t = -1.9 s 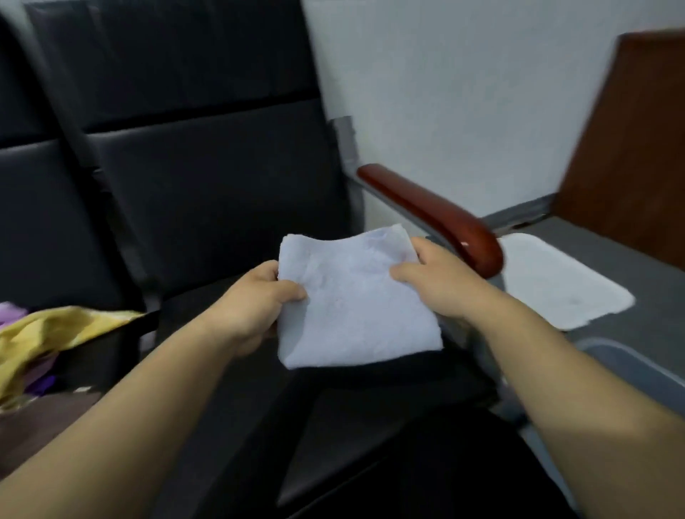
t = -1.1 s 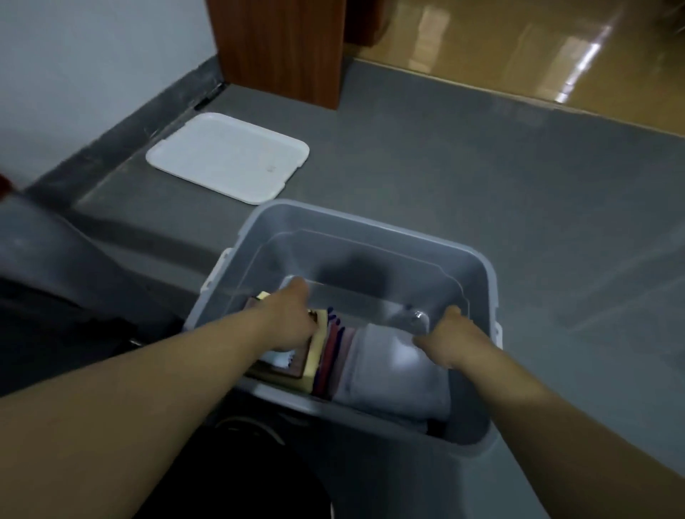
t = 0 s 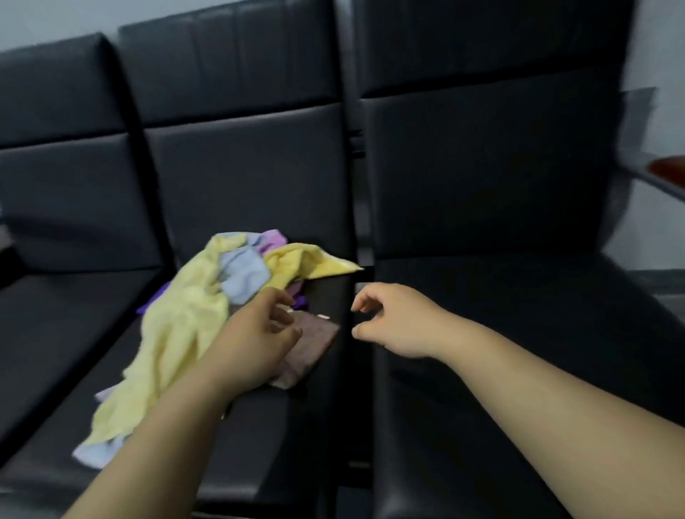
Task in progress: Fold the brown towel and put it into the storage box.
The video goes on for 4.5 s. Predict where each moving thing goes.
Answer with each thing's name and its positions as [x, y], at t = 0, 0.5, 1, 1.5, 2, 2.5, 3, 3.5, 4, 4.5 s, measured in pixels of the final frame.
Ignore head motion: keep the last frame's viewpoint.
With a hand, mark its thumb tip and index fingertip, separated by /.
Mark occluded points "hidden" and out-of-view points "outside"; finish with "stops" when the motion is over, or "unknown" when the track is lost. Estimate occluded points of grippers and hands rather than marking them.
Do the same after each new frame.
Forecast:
brown towel: [305, 347] [251, 358] [287, 304] [340, 300] [447, 341] [454, 356] [442, 358] [463, 373] [465, 355] [473, 331]
left hand: [304, 330]/[300, 307] [209, 335]/[208, 305] [244, 324]/[233, 301] [302, 337]/[288, 296] [406, 316]/[391, 308] [418, 369]/[434, 343] [421, 332]/[393, 299] [434, 361]/[442, 351] [438, 379]/[422, 315] [409, 382]/[432, 367]
right hand: [356, 331]/[356, 314] [239, 351]/[253, 329] [295, 269]/[294, 276] [328, 252]/[320, 268] [501, 265]/[505, 285] [483, 365]/[470, 355] [520, 359]/[473, 325] [478, 358]/[475, 341] [539, 362]/[498, 321] [524, 397]/[508, 378]

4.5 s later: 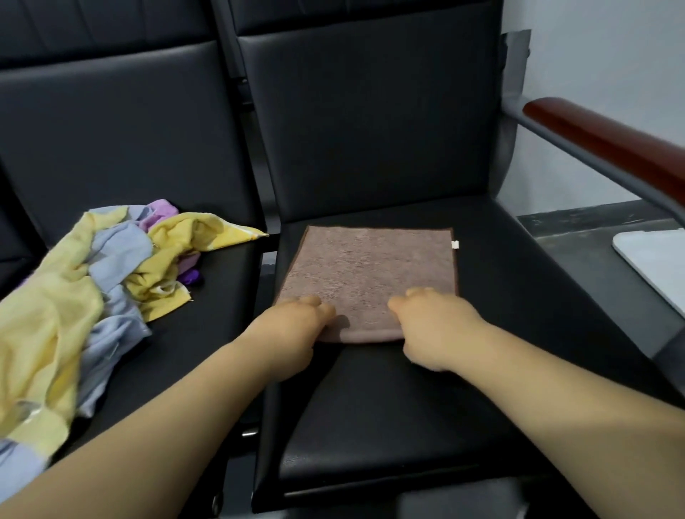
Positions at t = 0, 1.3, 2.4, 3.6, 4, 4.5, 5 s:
brown towel: [369, 284] [367, 308] [374, 299] [354, 311] [351, 318] [342, 329] [341, 327]
left hand: [304, 342]/[330, 324] [284, 280]/[280, 280] [353, 295]/[336, 289] [319, 279]/[321, 291] [308, 298]/[323, 299] [292, 299]/[288, 306] [287, 294]/[281, 300]
right hand: [408, 339]/[396, 324] [441, 268]/[443, 281] [417, 324]/[411, 335] [384, 322]/[382, 312] [385, 324]/[380, 312] [378, 328]/[386, 305] [374, 318]/[360, 293]

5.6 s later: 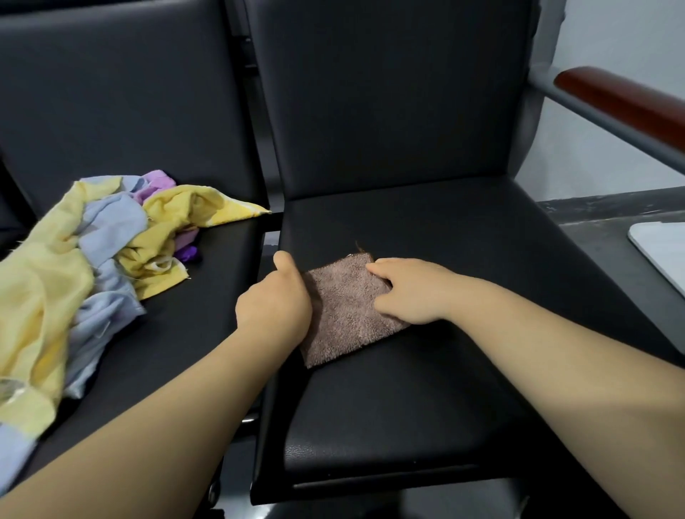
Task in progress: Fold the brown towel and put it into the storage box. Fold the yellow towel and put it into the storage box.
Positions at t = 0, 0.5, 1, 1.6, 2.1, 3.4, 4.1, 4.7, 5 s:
brown towel: [347, 308] [355, 316] outside outside hidden hidden hidden hidden hidden
pale yellow towel: [37, 303] [37, 303] [37, 303] [37, 303] [37, 303] [37, 303] [24, 279] outside outside
left hand: [284, 282]/[283, 275] [310, 295]/[306, 305] [629, 244]/[622, 241] outside outside outside outside outside outside
right hand: [375, 297]/[365, 261] [372, 279]/[385, 288] outside outside outside [99, 248]/[108, 247] [37, 194]/[53, 194] [13, 286]/[2, 257] [21, 278]/[27, 267]

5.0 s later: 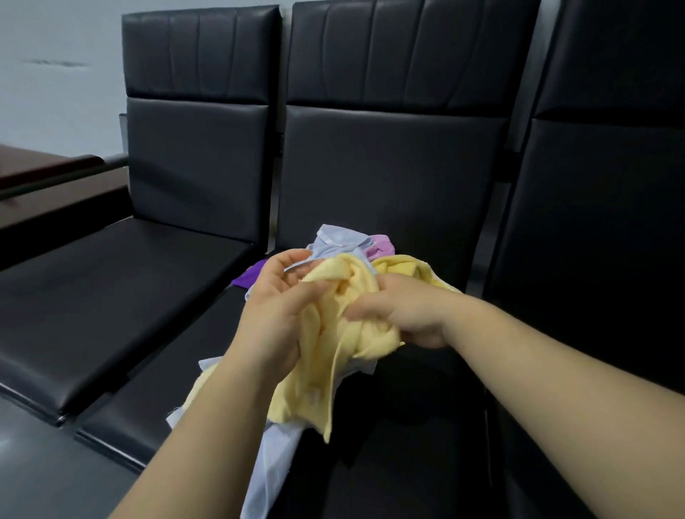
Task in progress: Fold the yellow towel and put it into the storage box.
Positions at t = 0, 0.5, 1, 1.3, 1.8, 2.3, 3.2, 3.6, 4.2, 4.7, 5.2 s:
pale yellow towel: [330, 332] [454, 300] outside [648, 447] [627, 434] [637, 426] outside [679, 423] [673, 425] [647, 420] [670, 436]
left hand: [325, 288]/[316, 256] [429, 299]/[433, 284] [676, 353]/[657, 340] [587, 409]/[581, 376] [577, 439]/[597, 416] [576, 452]/[585, 438] [628, 466]/[626, 432] [616, 368]/[639, 387] [620, 423]/[624, 399] [556, 319]/[565, 325] [577, 331]/[606, 344]
right hand: [343, 319]/[335, 307] [483, 219]/[455, 228] outside outside [635, 488]/[625, 452] [678, 436]/[681, 426] [661, 443]/[659, 442] outside/[660, 408] outside/[673, 368] [671, 436]/[667, 421] outside/[630, 436]

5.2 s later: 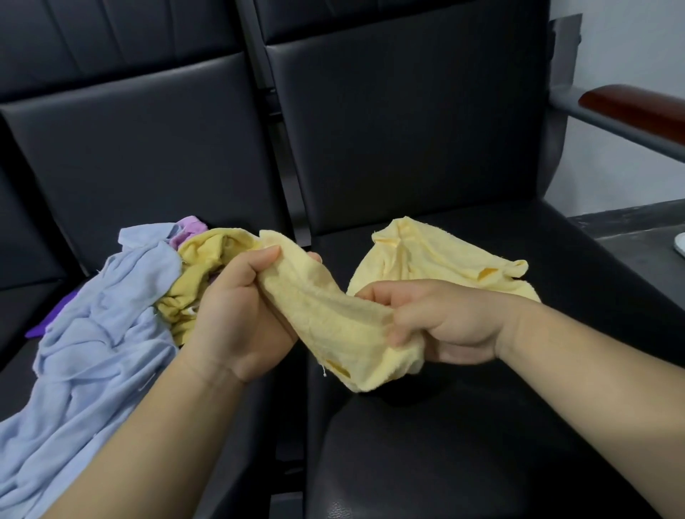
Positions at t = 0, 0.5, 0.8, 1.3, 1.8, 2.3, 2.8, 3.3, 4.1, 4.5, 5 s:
pale yellow towel: [369, 310] [367, 315] [388, 313] [382, 317] [384, 319] [387, 320] [395, 321] [399, 314] [384, 320] [386, 311] [403, 313]
left hand: [279, 251]/[306, 254] [284, 258]/[263, 287] [350, 321]/[333, 323] [295, 306]/[291, 313] [343, 294]/[354, 311] [324, 287]/[315, 314] [361, 320]/[332, 323] [321, 280]/[326, 289] [359, 298]/[349, 280] [330, 297]/[346, 283] [346, 327]/[349, 326]
right hand: [386, 344]/[348, 324] [372, 302]/[398, 302] [416, 294]/[451, 287] [404, 315]/[414, 305] [398, 364]/[420, 335] [399, 271]/[436, 283] [416, 307]/[441, 300] [421, 298]/[445, 275] [423, 325]/[446, 330] [414, 327]/[399, 281] [425, 293]/[402, 265]

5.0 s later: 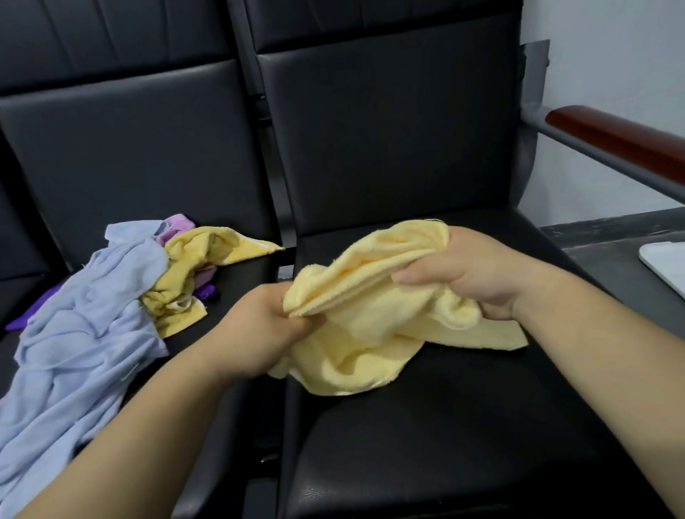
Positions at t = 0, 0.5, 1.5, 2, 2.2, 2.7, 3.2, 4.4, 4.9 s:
pale yellow towel: [375, 305] [385, 321] [361, 306] [365, 302] [378, 307] [372, 310] [372, 265] [384, 316] [398, 387]
left hand: [322, 318]/[325, 317] [332, 342]/[327, 321] [306, 264]/[311, 246] [302, 268]/[310, 245] [316, 320]/[322, 294] [345, 316]/[348, 277] [267, 224]/[272, 221] [335, 336]/[318, 339] [322, 329]/[316, 344]
right hand: [393, 285]/[375, 260] [393, 277]/[383, 274] [396, 311]/[397, 298] [418, 328]/[408, 304] [418, 259]/[407, 247] [424, 283]/[422, 283] [428, 232]/[423, 228] [438, 320]/[445, 312] [463, 347]/[447, 338]

